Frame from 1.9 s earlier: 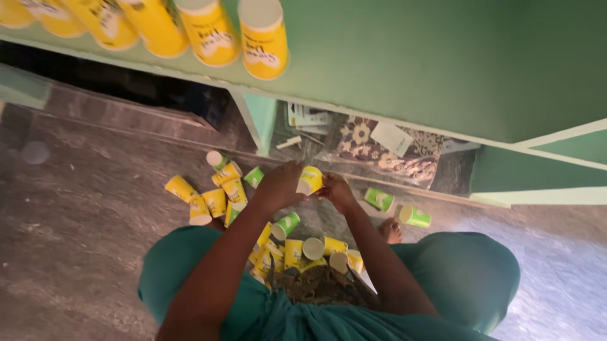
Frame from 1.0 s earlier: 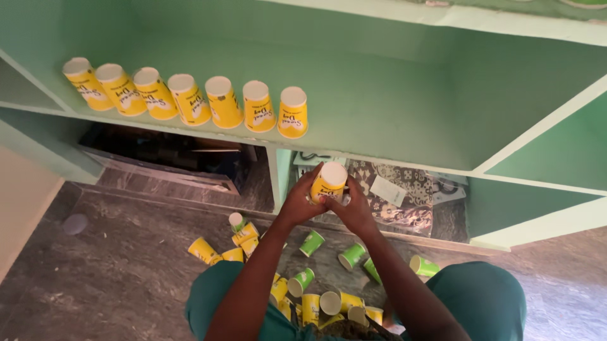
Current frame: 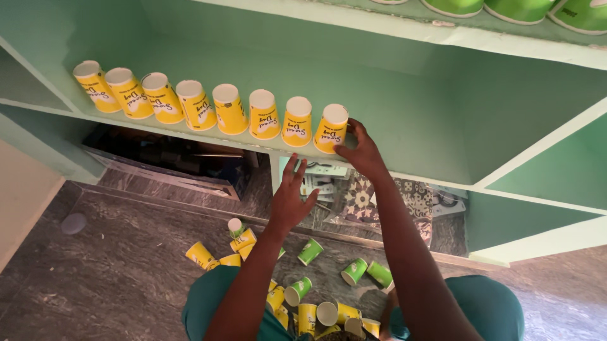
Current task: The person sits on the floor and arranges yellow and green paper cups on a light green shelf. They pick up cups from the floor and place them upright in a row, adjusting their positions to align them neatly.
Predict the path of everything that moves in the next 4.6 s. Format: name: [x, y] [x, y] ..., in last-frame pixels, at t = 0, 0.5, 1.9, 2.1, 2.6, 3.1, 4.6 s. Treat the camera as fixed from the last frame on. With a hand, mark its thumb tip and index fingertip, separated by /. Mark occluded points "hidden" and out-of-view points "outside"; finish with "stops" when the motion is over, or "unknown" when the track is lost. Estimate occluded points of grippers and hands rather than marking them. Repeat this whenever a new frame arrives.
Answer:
yellow paper cup: [307, 318] [307, 318] [307, 318] [307, 318] [307, 318] [307, 318] [356, 199]
green paper cup: [327, 313] [327, 313] [327, 313] [327, 313] [321, 306] [329, 284] [331, 288]
left hand: [317, 192]/[304, 160] [315, 190]/[306, 160] [307, 226]/[300, 208] [306, 243]/[300, 231] [302, 257]/[293, 245] [302, 259]/[295, 245] [307, 196]/[309, 174]
right hand: [334, 148]/[349, 119] [332, 147]/[348, 117] [360, 176]/[359, 160] [335, 228]/[330, 220] [317, 331]/[322, 319] [331, 282]/[331, 272] [360, 206]/[382, 176]

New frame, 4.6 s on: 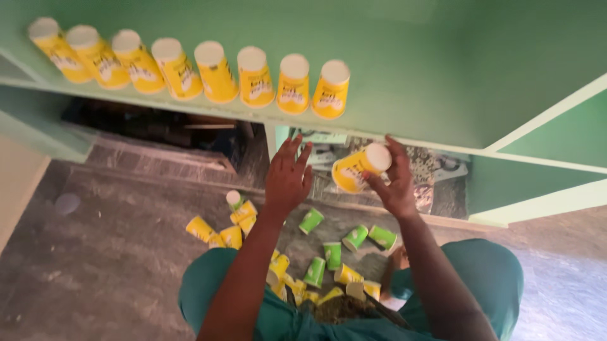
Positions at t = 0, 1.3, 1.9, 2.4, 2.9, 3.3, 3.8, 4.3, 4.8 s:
yellow paper cup: [360, 168] [371, 99] [370, 100] [370, 102] stops
yellow paper cup: hidden hidden hidden hidden hidden hidden hidden [294, 271] [326, 193]
left hand: [308, 167]/[309, 143] [318, 163]/[315, 135] [317, 165]/[315, 136] [316, 166]/[314, 137] [315, 169]/[314, 147] [317, 223]/[312, 209] [313, 230]/[306, 217] [312, 229]/[304, 215] [326, 212]/[312, 165]
right hand: [365, 175]/[387, 141] [365, 121]/[380, 85] [367, 123]/[382, 82] [368, 118]/[385, 79] [395, 123]/[406, 104] [327, 221]/[333, 221] [299, 289]/[297, 273] [301, 269]/[299, 255] [347, 201]/[346, 194]

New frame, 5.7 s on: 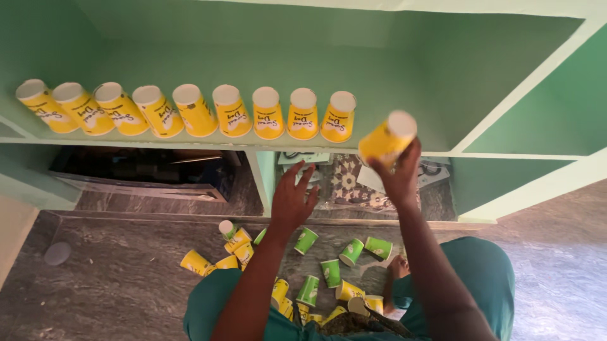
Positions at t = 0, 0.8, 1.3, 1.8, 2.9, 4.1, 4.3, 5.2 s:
yellow paper cup: [387, 140] [377, 122] stops
yellow paper cup: hidden hidden hidden hidden hidden [309, 228] [323, 214] [339, 207]
left hand: [316, 188]/[312, 166] [313, 188]/[312, 167] [314, 190]/[313, 169] [314, 191]/[313, 170] [291, 219]/[293, 221] [302, 226]/[299, 211] [308, 235]/[299, 198] [333, 208]/[337, 192]
right hand: [369, 161]/[405, 133] [371, 145]/[397, 109] [370, 145]/[397, 106] [369, 145]/[399, 107] [356, 209]/[358, 204] [317, 230]/[316, 232] [341, 214]/[329, 222] [336, 227]/[353, 198]

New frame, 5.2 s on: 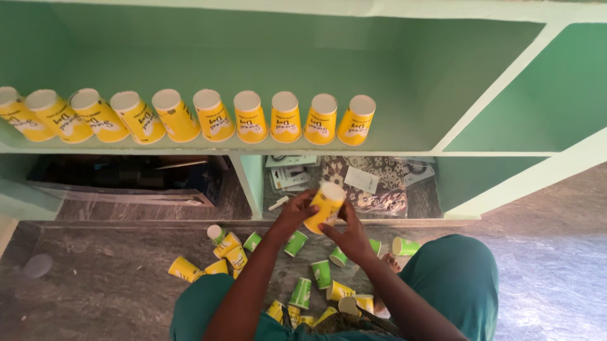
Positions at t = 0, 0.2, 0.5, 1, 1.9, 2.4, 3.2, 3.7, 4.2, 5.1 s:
yellow paper cup: [324, 207] [342, 198] [400, 140] [393, 119] [391, 119] [390, 120] [389, 118] [387, 119] [398, 119] [398, 119]
left hand: [318, 208]/[322, 192] [320, 202]/[323, 183] [303, 184]/[294, 159] [294, 181]/[287, 156] [292, 180]/[286, 155] [291, 180]/[286, 155] [292, 180]/[285, 156] [291, 182]/[283, 155] [281, 185]/[268, 158] [254, 236]/[241, 228]
right hand: [322, 227]/[338, 197] [337, 217]/[354, 190] [386, 158]/[419, 135] [384, 140]/[418, 109] [386, 141]/[416, 106] [392, 140]/[416, 106] [390, 141]/[416, 106] [389, 142]/[412, 108] [411, 144]/[432, 119] [298, 245]/[295, 231]

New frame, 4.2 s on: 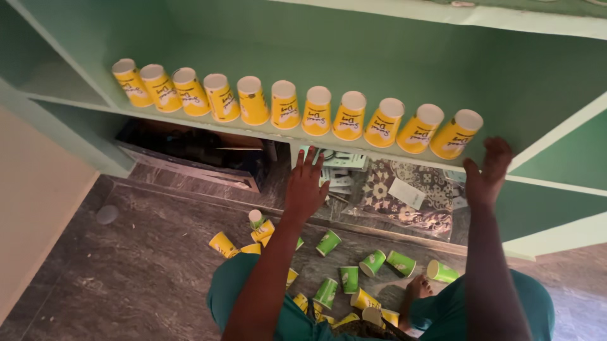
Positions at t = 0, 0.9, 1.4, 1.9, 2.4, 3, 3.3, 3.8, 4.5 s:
yellow paper cup: [263, 231] [263, 231] [263, 231] [263, 231] [263, 231] [263, 231] [263, 231] [259, 234] [264, 219]
left hand: [328, 182]/[321, 155] [294, 226]/[282, 217] [275, 229]/[263, 222] [270, 228]/[259, 221] [257, 234]/[250, 230] [248, 237]/[242, 233] [230, 245]/[229, 242] [232, 252]/[231, 247] [242, 240]/[226, 237]
right hand: [466, 164]/[494, 142] [332, 245]/[332, 231] [284, 276]/[283, 264] [268, 252]/[264, 238] [306, 252]/[309, 242] [276, 251]/[275, 243] [259, 246]/[260, 232] [254, 239]/[255, 230] [278, 223]/[277, 219]

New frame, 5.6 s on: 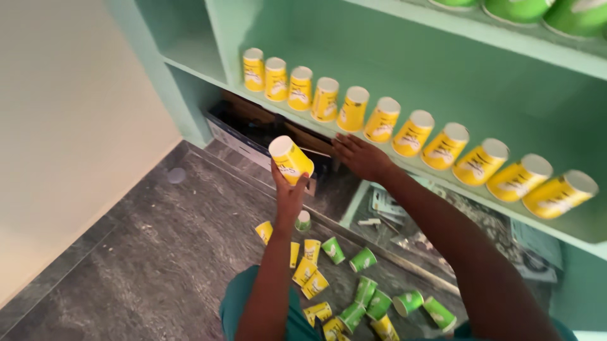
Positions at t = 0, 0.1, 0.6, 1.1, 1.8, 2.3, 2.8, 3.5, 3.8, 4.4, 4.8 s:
yellow paper cup: [290, 160] [286, 159] [282, 157] [249, 98] [248, 78] [250, 72] [253, 75] [253, 75] hidden hidden hidden
yellow paper cup: [253, 69] [253, 69] [253, 69] [253, 69] [265, 56] [267, 51] [267, 51] hidden hidden hidden hidden
left hand: [306, 175]/[276, 157] [302, 175]/[272, 158] [296, 171]/[266, 160] [263, 112]/[237, 102] [259, 95]/[233, 83] [260, 101]/[238, 94] [262, 105]/[245, 95] [277, 140]/[262, 128] [286, 195]/[280, 186] [303, 241]/[302, 235] [301, 237]/[298, 237]
right hand: [350, 161]/[335, 147] [352, 160]/[337, 147] [356, 165]/[345, 155] [358, 167]/[355, 162] [357, 166]/[353, 161] [355, 165]/[351, 159] [353, 166]/[349, 159] [358, 168]/[355, 161] [362, 160]/[360, 154] stops

